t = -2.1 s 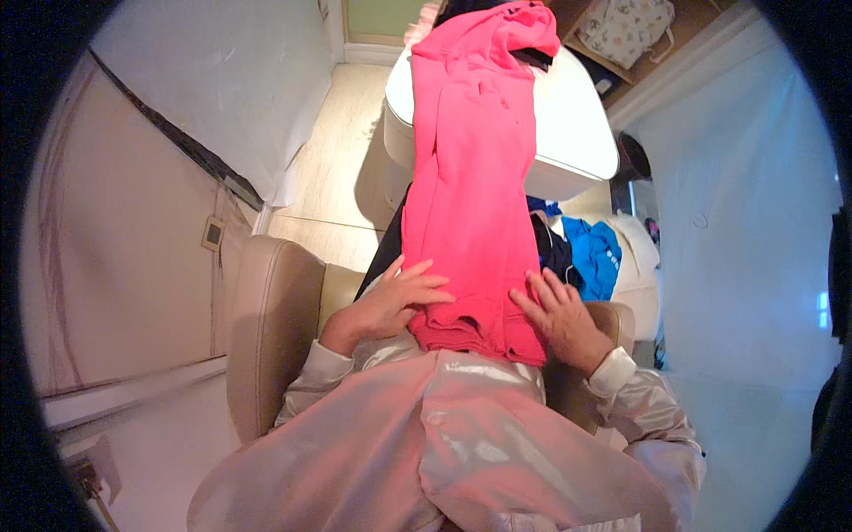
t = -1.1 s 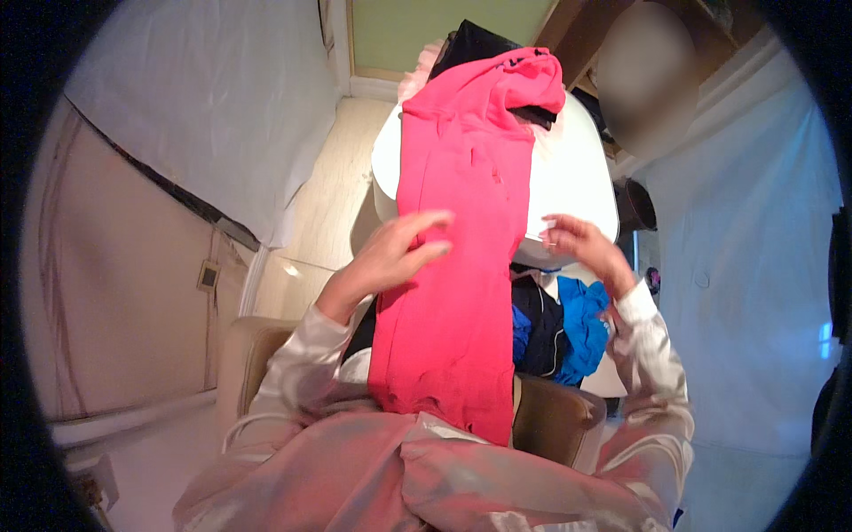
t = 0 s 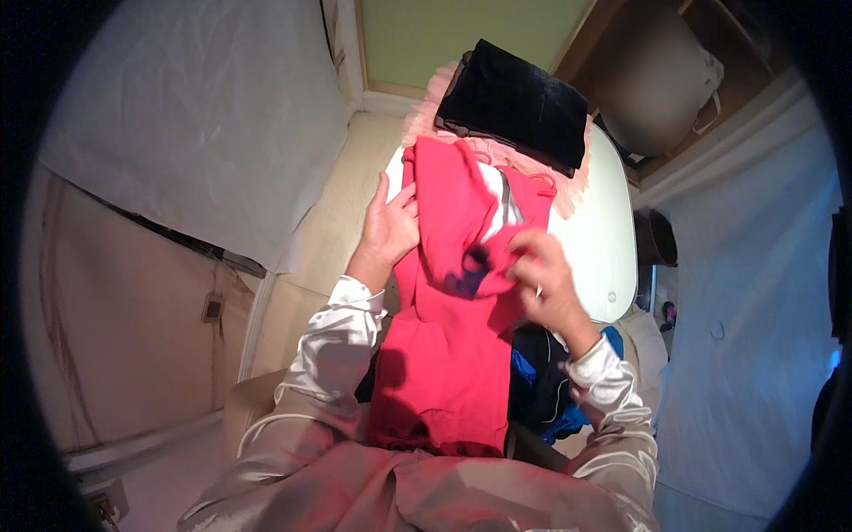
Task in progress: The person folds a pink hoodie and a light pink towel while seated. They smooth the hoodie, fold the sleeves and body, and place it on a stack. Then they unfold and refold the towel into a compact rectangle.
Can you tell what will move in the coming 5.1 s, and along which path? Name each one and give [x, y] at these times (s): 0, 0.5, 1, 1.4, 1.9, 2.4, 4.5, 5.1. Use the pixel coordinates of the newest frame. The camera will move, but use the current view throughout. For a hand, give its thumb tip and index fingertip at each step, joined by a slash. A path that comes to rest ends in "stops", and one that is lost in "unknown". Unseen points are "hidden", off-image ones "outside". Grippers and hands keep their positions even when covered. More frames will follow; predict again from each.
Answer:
bright pink hoodie: [455, 286] [453, 309] [454, 308] [458, 318] [455, 312] [455, 318] [451, 327] [452, 325]
left hand: [382, 171]/[429, 178] [439, 229]/[439, 216] [414, 254]/[408, 235] [465, 243]/[498, 213] [428, 227]/[416, 193] [443, 204]/[416, 172] [437, 268]/[425, 263] [406, 282]/[392, 278]
right hand: [528, 278]/[520, 272] [521, 271]/[513, 243] [512, 230]/[529, 216] [518, 243]/[527, 229] [503, 239]/[514, 237] [541, 236]/[543, 243] [507, 300]/[519, 290] [504, 304]/[520, 296]

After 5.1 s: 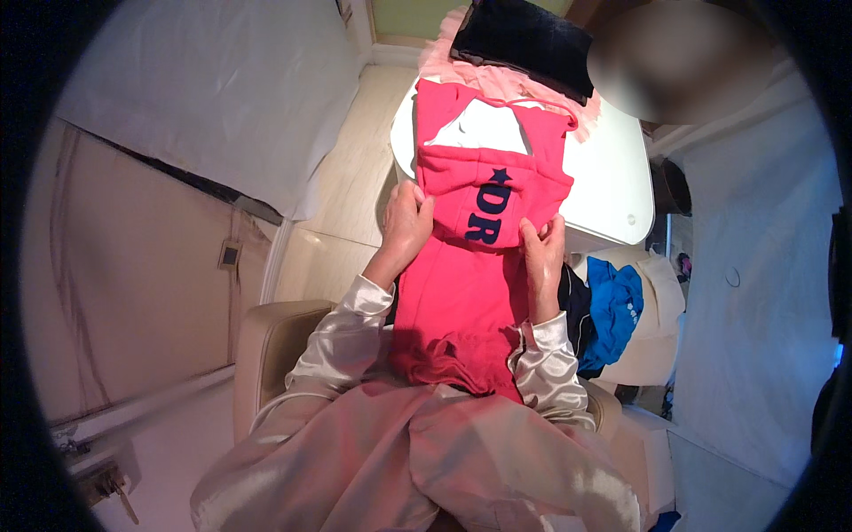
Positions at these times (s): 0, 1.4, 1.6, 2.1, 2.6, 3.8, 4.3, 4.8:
bright pink hoodie: [475, 239] [481, 230] [478, 227] [479, 223] [477, 218] [480, 221] [486, 223] [472, 238]
left hand: [428, 201]/[414, 198] [482, 195]/[463, 170] [480, 203]/[461, 179] [490, 132]/[478, 114] [494, 90]/[489, 91] [535, 99]/[539, 83] [506, 112]/[509, 101] [489, 211]/[481, 198]
right hand: [526, 221]/[541, 215] [539, 185]/[538, 171] [535, 195]/[538, 184] [557, 134]/[568, 115] [534, 93]/[534, 93] [578, 90]/[578, 87] [534, 125]/[539, 118] [480, 167]/[481, 160]

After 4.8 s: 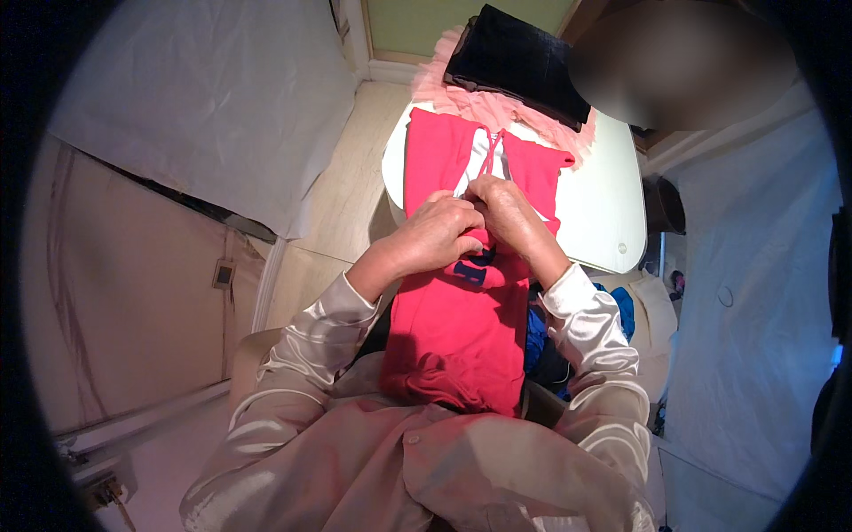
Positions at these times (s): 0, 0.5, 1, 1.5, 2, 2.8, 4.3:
bright pink hoodie: [463, 273] [468, 271] [468, 284] [465, 311] [465, 299] [487, 197] [480, 208]
left hand: [481, 248]/[473, 234] [484, 199]/[479, 180] [458, 193]/[457, 170] [400, 440]/[431, 378] [409, 412]/[433, 394] [441, 109]/[445, 100] [446, 141]/[445, 118]
right hand: [473, 201]/[474, 195] [515, 201]/[522, 197] [533, 205]/[529, 190] [522, 410]/[494, 385] [499, 431]/[481, 411] [565, 127]/[559, 118] [550, 160]/[555, 150]

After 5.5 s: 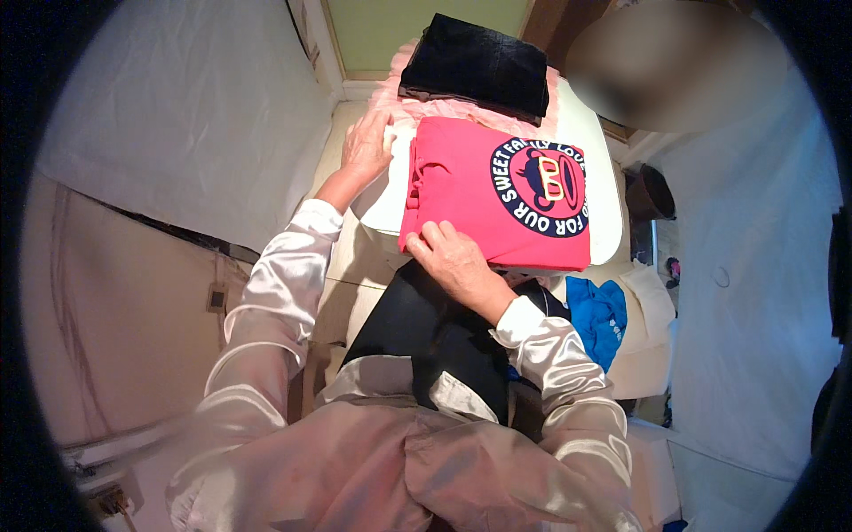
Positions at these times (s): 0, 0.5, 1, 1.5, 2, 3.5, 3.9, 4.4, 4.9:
left hand: [399, 138]/[397, 124] [491, 192]/[495, 149] [483, 185]/[485, 147] [423, 249]/[435, 227] [408, 225]/[416, 211] [409, 231]/[416, 216] [406, 246]/[406, 222] [492, 196]/[479, 150] [444, 116]/[440, 103]
right hand: [423, 251]/[416, 237] [480, 216]/[486, 184] [538, 215]/[564, 192] [547, 268]/[562, 248] [566, 262]/[572, 249] [546, 257]/[547, 245] [561, 262]/[564, 252] [512, 184]/[528, 160] [571, 142]/[569, 145]

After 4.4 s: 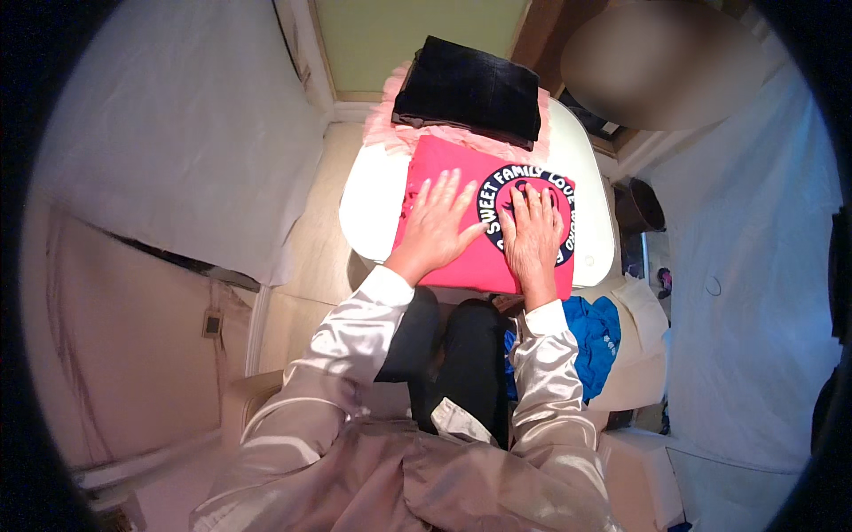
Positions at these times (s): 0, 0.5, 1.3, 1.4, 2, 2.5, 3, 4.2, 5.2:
bright pink hoodie: [486, 219] [482, 220] [485, 226] [481, 223] [488, 221] [494, 226] [483, 188] [487, 91] [475, 93]
left hand: [485, 225]/[472, 179] [438, 145]/[433, 131] [438, 160]/[425, 138] [440, 165]/[420, 127] [454, 211]/[405, 177] [440, 210]/[413, 196] [419, 164]/[391, 138] [506, 74]/[492, 38] [561, 254]/[577, 211]
right hand: [504, 212]/[520, 188] [561, 166]/[560, 170] [559, 175]/[566, 179] [560, 180]/[569, 169] [562, 215]/[574, 220] [563, 226]/[555, 225] [570, 190]/[562, 176] [524, 71]/[535, 55] [585, 222]/[591, 203]

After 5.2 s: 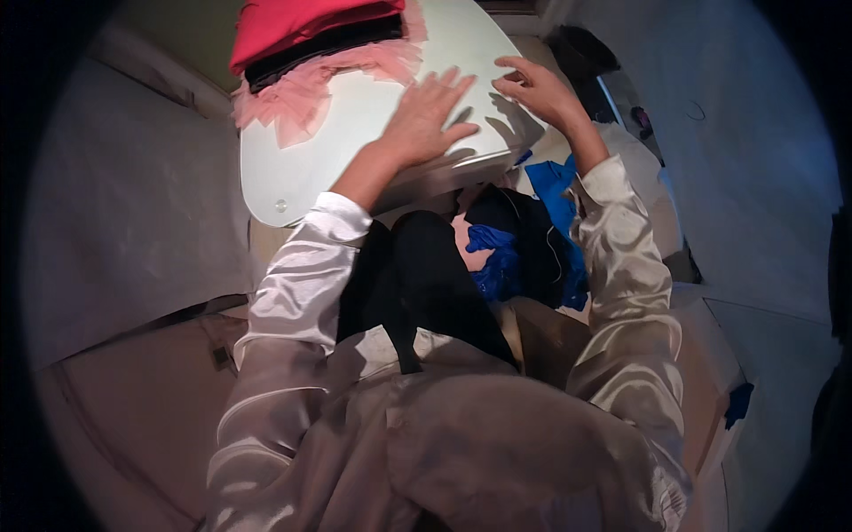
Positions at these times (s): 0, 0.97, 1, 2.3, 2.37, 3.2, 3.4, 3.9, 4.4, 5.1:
light pink towel: [466, 242] [466, 242] [466, 242] [528, 192] [537, 183] [330, 185] [313, 207] [343, 201] [375, 259] [340, 267]
dark garment with white piping: [524, 239] [507, 238] [507, 233] [521, 272] stops
left hand: [475, 129]/[472, 76] [526, 163]/[538, 127] [527, 162]/[540, 126] [517, 169]/[520, 143] [521, 168]/[524, 142] [218, 218]/[235, 177] [213, 258]/[222, 211] [252, 230]/[247, 214] [280, 297]/[273, 267] [228, 316]/[221, 296]
right hand: [490, 83]/[493, 62] [502, 221]/[501, 210] [501, 218]/[500, 209] [574, 134]/[562, 117] [587, 113]/[570, 91] [402, 176]/[418, 137] [376, 209]/[375, 192] [400, 141]/[385, 112] [321, 350]/[295, 341] [459, 254]/[450, 233]

